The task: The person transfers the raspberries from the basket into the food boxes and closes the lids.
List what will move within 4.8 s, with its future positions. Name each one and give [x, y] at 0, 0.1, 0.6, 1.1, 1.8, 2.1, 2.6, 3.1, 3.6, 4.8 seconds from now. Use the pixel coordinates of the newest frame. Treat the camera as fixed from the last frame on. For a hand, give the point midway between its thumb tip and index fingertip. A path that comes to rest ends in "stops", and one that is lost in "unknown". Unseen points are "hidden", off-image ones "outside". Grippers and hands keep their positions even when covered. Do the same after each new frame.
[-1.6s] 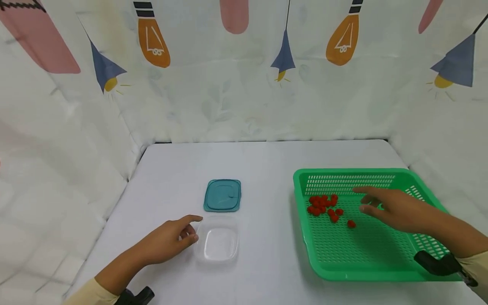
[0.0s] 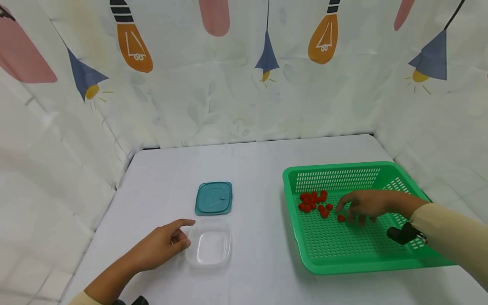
red raspberry: [341, 219] [341, 219] [341, 218] [340, 216] [338, 203] [335, 196] [328, 187] [312, 181] [293, 181] [241, 204]
right hand: [339, 217] [339, 218] [335, 219] [334, 219] [334, 203] [331, 197] [324, 187] [308, 183] [289, 182] [239, 203]

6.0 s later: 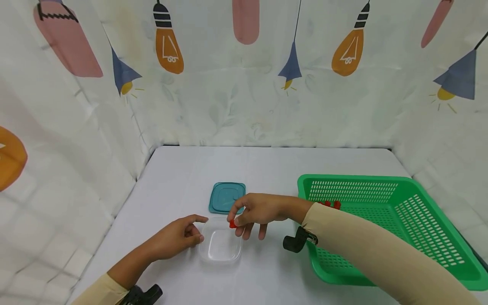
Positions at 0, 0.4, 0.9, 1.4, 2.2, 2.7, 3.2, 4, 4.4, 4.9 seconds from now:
red raspberry: [233, 225] [236, 245] stops
right hand: [224, 226] [221, 227] [236, 214] [258, 202] [306, 194] [324, 202] [331, 217] [330, 223] [328, 224] [328, 226]

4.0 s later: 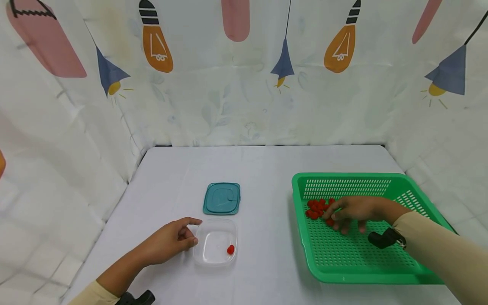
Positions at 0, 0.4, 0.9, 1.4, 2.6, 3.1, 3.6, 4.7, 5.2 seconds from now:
red raspberry: [330, 222] [329, 223] [329, 223] [326, 221] [318, 189] [306, 186] [287, 189] [251, 205] [237, 217]
right hand: [325, 221] [323, 223] [323, 225] [322, 222] [312, 190] [300, 186] [281, 190] [242, 208] [227, 219]

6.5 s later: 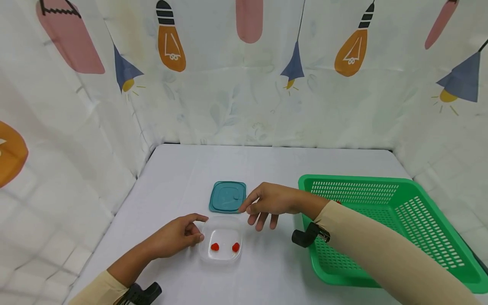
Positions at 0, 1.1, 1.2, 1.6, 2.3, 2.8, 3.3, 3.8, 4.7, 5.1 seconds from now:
right hand: [237, 215] [291, 197] [294, 197] [309, 198] [325, 206] [330, 211] [333, 218] [331, 220] [330, 221] [329, 214]

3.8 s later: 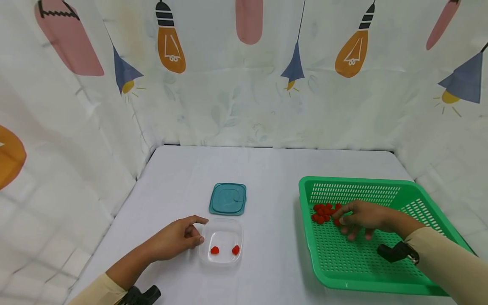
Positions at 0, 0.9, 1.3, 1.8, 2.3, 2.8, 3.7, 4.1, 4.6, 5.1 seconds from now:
red raspberry: [337, 223] [337, 221] [336, 215] [335, 205] [328, 195] [316, 189] [284, 188] [269, 194] [251, 200] [239, 213]
right hand: [332, 223] [331, 224] [330, 216] [329, 202] [322, 194] [309, 189] [276, 189] [260, 195] [242, 203] [228, 216]

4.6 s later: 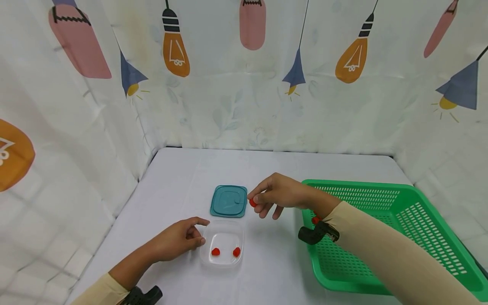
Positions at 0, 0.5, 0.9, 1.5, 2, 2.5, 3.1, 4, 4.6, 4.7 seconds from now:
red raspberry: [253, 202] [241, 214] [233, 225] [218, 261] stops
right hand: [244, 204] [231, 217] [223, 226] [233, 220] [258, 206] [287, 201] [312, 200] [332, 211] [339, 219] [340, 221]

